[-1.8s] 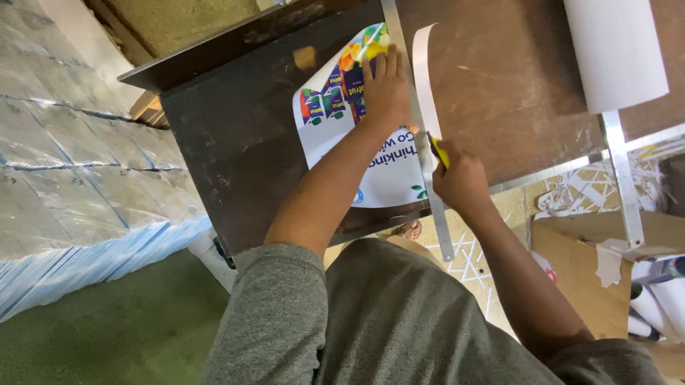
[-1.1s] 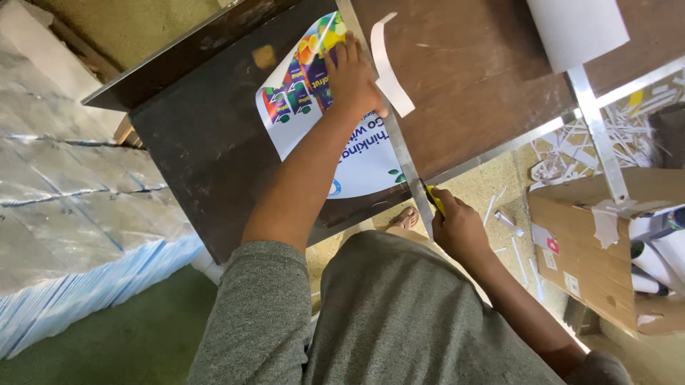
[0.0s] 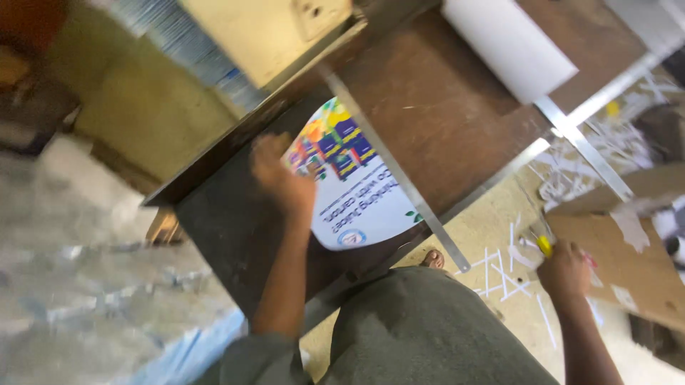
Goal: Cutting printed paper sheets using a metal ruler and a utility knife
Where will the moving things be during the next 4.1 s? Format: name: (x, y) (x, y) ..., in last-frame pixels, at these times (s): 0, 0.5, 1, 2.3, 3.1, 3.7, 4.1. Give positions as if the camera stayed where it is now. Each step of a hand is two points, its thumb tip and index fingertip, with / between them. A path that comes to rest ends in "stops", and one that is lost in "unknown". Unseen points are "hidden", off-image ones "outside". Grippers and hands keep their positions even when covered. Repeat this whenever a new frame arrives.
yellow utility knife: (544, 245) (452, 229) (502, 186) outside (591, 150) (554, 160) (502, 173)
shorter metal ruler: (394, 168) (407, 158) (464, 116) (469, 119) stops
long metal ruler with holes: (548, 109) (548, 109) (548, 109) (548, 109) (542, 101) (537, 84) (537, 84)
curled juice poster: (351, 180) (342, 180) (338, 192) outside hidden hidden hidden
curled juice poster: (508, 45) (508, 45) (508, 45) (508, 45) (495, 48) (425, 174) (410, 196)
left hand: (311, 158)/(281, 137) (299, 191)/(299, 196) (318, 200)/(325, 196) (552, 126)/(549, 115) (466, 12)/(450, 12) (379, 211)/(382, 195) (370, 234)/(381, 218)
right hand: (549, 261)/(557, 249) (445, 235)/(458, 225) (494, 184)/(509, 179) outside (583, 161)/(598, 157) (543, 160)/(557, 151) (501, 186)/(509, 180)

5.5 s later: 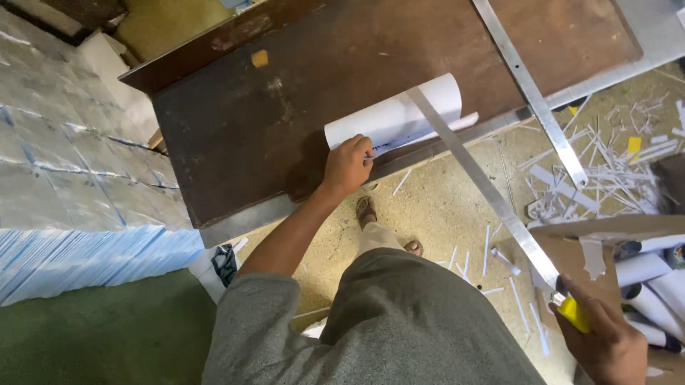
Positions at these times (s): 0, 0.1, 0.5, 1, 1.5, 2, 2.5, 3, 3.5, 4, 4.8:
yellow utility knife: (572, 313) (574, 321) (591, 326) (484, 243) (433, 167) (432, 152) (453, 155) (454, 149) stops
shorter metal ruler: (490, 196) (487, 198) (500, 216) (437, 158) (397, 73) (390, 54) (402, 61) (412, 71) (411, 66) (412, 67) (415, 78)
curled juice poster: (396, 115) (395, 116) (382, 103) (377, 93) (365, 68) (364, 61) (369, 70) (373, 67) (373, 66) (373, 68) (370, 75)
left hand: (367, 158)/(367, 156) (366, 160)/(369, 156) (354, 144)/(361, 146) (370, 151)/(379, 135) (364, 140)/(372, 125) (391, 100)/(377, 106) (395, 44)/(383, 13) (401, 57)/(386, 5) (401, 53)/(384, 4) (402, 54)/(383, 5) (397, 65)/(381, 13)
right hand: (555, 306)/(568, 281) (564, 318)/(571, 288) (577, 320)/(581, 292) (474, 243)/(480, 222) (426, 165)/(433, 145) (429, 152)/(433, 131) (446, 158)/(454, 161) (438, 149)/(440, 153) (438, 147)/(439, 149) stops

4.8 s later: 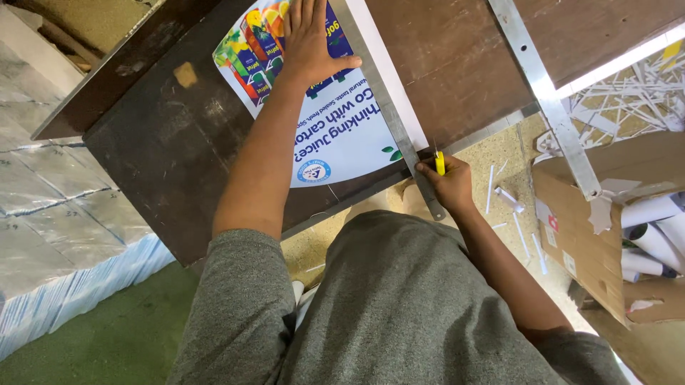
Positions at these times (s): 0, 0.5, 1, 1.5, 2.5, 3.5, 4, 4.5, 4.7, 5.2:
yellow utility knife: (440, 164) (438, 164) (438, 164) (438, 165) (453, 108) outside (366, 13) (407, 122) (421, 159) (459, 157)
shorter metal ruler: (382, 96) (380, 97) (380, 97) (379, 95) (376, 79) (369, 87) (377, 84) (379, 80) (378, 86) (377, 85)
left hand: (361, 57)/outside (360, 57)/outside (362, 57)/outside (362, 58)/outside (362, 63)/outside (338, 12)/outside (357, 35)/outside (365, 71)/outside stops
right hand: (418, 166)/(421, 163) (415, 167)/(420, 166) (416, 167)/(421, 165) (415, 167)/(420, 168) (439, 118)/(450, 107) outside (369, 23)/outside (416, 134)/(403, 106) (426, 169)/(419, 146) (459, 171)/(467, 148)

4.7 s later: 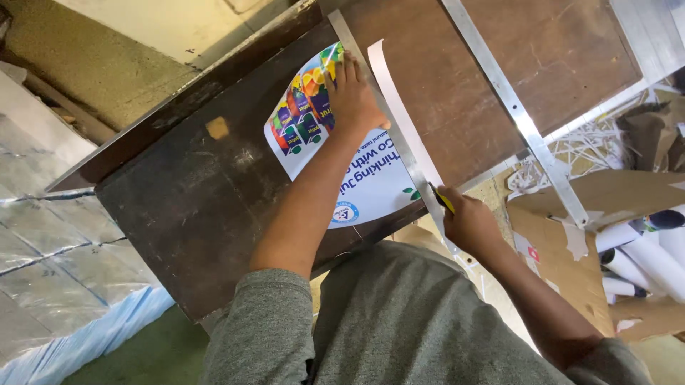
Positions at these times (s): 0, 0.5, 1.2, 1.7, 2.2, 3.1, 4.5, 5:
yellow utility knife: (443, 200) (479, 197) (501, 211) (439, 213) (501, 182) (628, 304) hidden hidden
shorter metal ruler: (398, 139) (397, 139) (403, 149) (403, 138) (468, 93) stops
curled juice poster: (346, 139) (345, 145) (346, 150) (347, 149) (337, 164) hidden hidden hidden
white paper strip: (401, 112) (401, 112) (473, 186) hidden hidden hidden hidden hidden
long rolled juice poster sheet: hidden hidden hidden hidden hidden hidden outside (651, 19)
left hand: (387, 125)/(357, 57) (387, 124)/(355, 61) (370, 134)/(355, 84) (297, 145)/(288, 144) (284, 164)/(276, 151) (473, 147)/(472, 140) (448, 189)/(446, 185) (513, 173)/(459, 147)
right hand: (449, 209)/(440, 189) (481, 209)/(484, 189) (500, 236)/(511, 225) (433, 221)/(450, 212) (480, 181)/(483, 190) (630, 286)/(630, 291) outside unknown

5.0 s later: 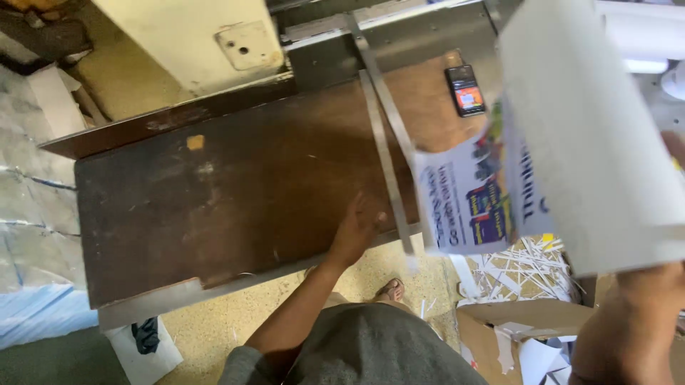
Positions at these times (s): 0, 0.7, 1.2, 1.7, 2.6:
yellow utility knife: hidden (457, 200) (372, 210) (369, 206) (426, 259)
shorter metal ruler: (387, 166) (387, 166) (387, 166) (387, 166) (396, 148)
long rolled juice poster sheet: (502, 140) (292, 171) (281, 180) (304, 179) (325, 172)
left hand: (385, 212)/(361, 192) (166, 239)/(161, 235) (296, 222)/(294, 201) (344, 179)/(327, 174) (389, 175)/(378, 152)

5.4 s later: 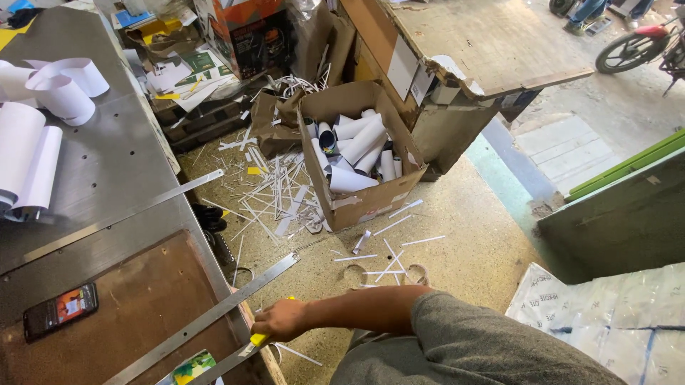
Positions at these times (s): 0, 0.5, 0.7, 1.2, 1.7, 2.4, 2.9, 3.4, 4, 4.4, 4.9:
yellow utility knife: (260, 337) (259, 341) (257, 346) (256, 333) (246, 311) (239, 314) stops
shorter metal ruler: (214, 372) (188, 384) outside outside outside (168, 378) (172, 374) stops
right hand: (260, 344)/(255, 333) (265, 343)/(255, 336) (258, 354)/(253, 339) (258, 344)/(257, 331) (252, 324)/(254, 315) (241, 326)/(251, 316) (240, 325)/(247, 318) stops

